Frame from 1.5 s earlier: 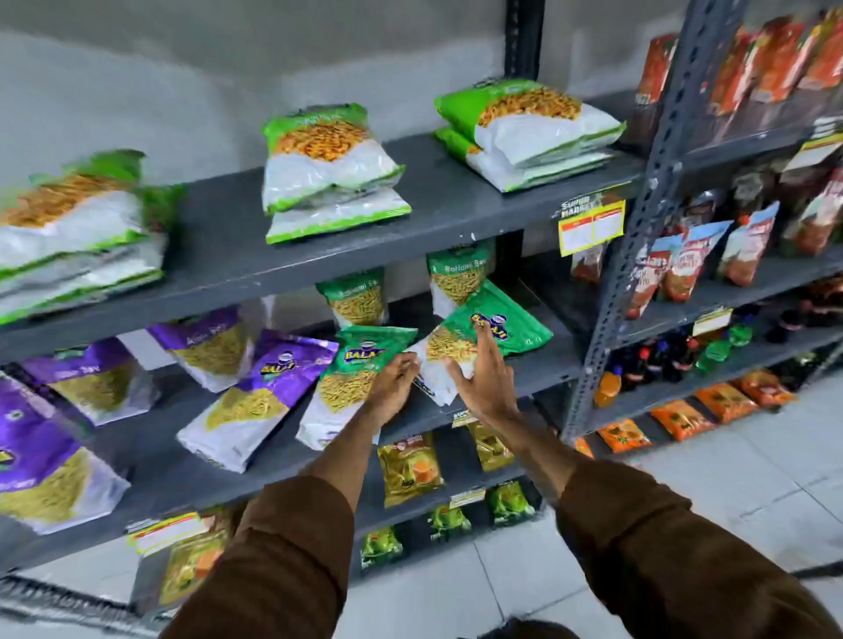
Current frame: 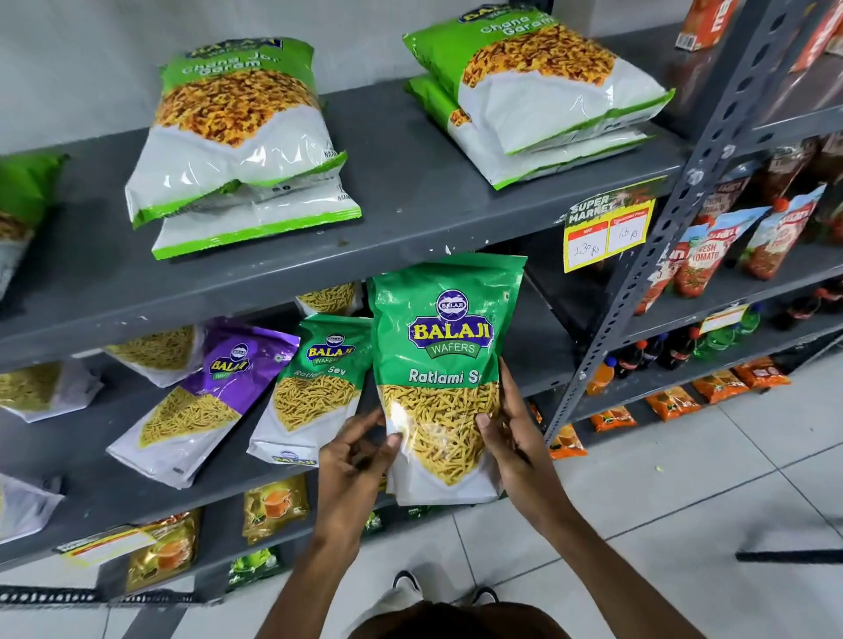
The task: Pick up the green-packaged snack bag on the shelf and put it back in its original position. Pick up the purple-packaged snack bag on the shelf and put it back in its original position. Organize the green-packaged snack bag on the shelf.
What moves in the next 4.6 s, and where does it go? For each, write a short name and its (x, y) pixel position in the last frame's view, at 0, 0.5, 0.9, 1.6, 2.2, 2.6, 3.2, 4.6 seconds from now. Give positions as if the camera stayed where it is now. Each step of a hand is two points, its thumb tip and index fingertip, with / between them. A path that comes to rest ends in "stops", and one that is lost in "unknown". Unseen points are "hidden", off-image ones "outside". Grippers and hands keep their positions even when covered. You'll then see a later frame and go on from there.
green Ratlami Sev snack bag: (443, 379) (463, 343) (475, 314) stops
green Ratlami Sev snack bag: (314, 387) (314, 387) (314, 387) (323, 384) (334, 396) (346, 409) (344, 396) (325, 355)
left hand: (400, 444)/(391, 413) (438, 391)/(426, 367) (457, 357)/(438, 343) (337, 361)/(328, 353) (299, 426)/(297, 414) (299, 481)/(281, 448) (316, 448)/(294, 406) (143, 413)/(146, 434)
right hand: (483, 419)/(496, 366) (495, 381)/(496, 338) (496, 340)/(500, 303) (417, 398)/(419, 384) (351, 424)/(358, 397) (377, 470)/(389, 421) (379, 434)/(383, 394) (184, 427)/(217, 415)

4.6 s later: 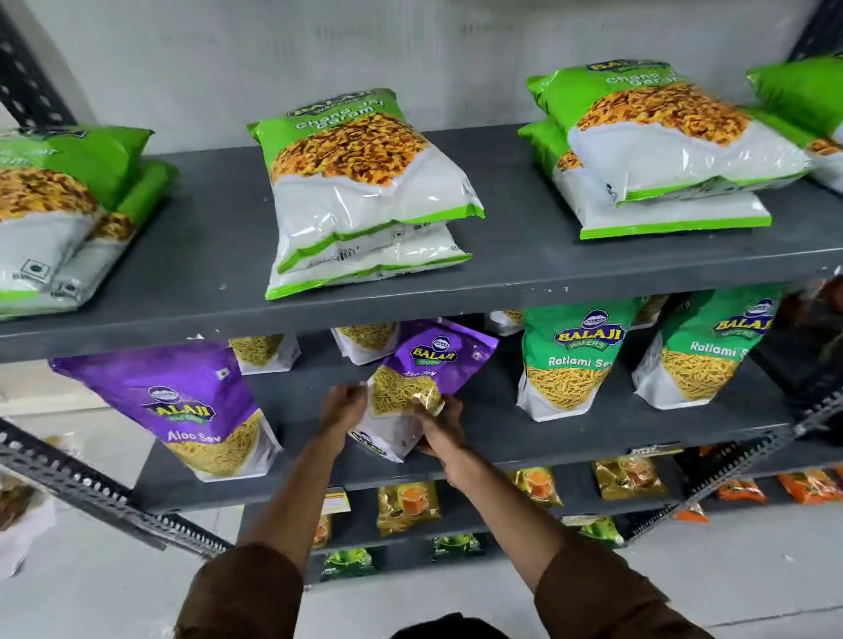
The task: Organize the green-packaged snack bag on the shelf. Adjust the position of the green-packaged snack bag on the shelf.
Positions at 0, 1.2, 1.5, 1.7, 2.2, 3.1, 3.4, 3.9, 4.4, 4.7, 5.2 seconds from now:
green Ratlami Sev snack bag: (705, 348) (705, 348) (705, 348) (705, 348) (705, 348) (705, 348) (705, 348) (705, 348) (705, 348) (698, 349) (684, 353)
purple Aloo Sev snack bag: (415, 385) (438, 457) (419, 430) (400, 407) (382, 383) (361, 388) stops
left hand: (365, 384)/(368, 403) (386, 548)/(373, 504) (377, 507)/(362, 464) (373, 470)/(359, 424) (357, 416)/(344, 380) (364, 406)/(305, 387) (497, 402)/(479, 374) (557, 372)/(541, 368) (609, 382)/(555, 367) (684, 375)/(654, 352) (706, 382)/(669, 364)
right hand: (412, 404)/(431, 399) (481, 538)/(489, 469) (460, 497)/(467, 437) (438, 458)/(441, 404) (409, 407)/(414, 370) (442, 408)/(474, 368) (566, 382)/(621, 358) (574, 382)/(576, 369) (641, 389)/(656, 351) (734, 363)/(767, 344) (740, 363)/(734, 354)

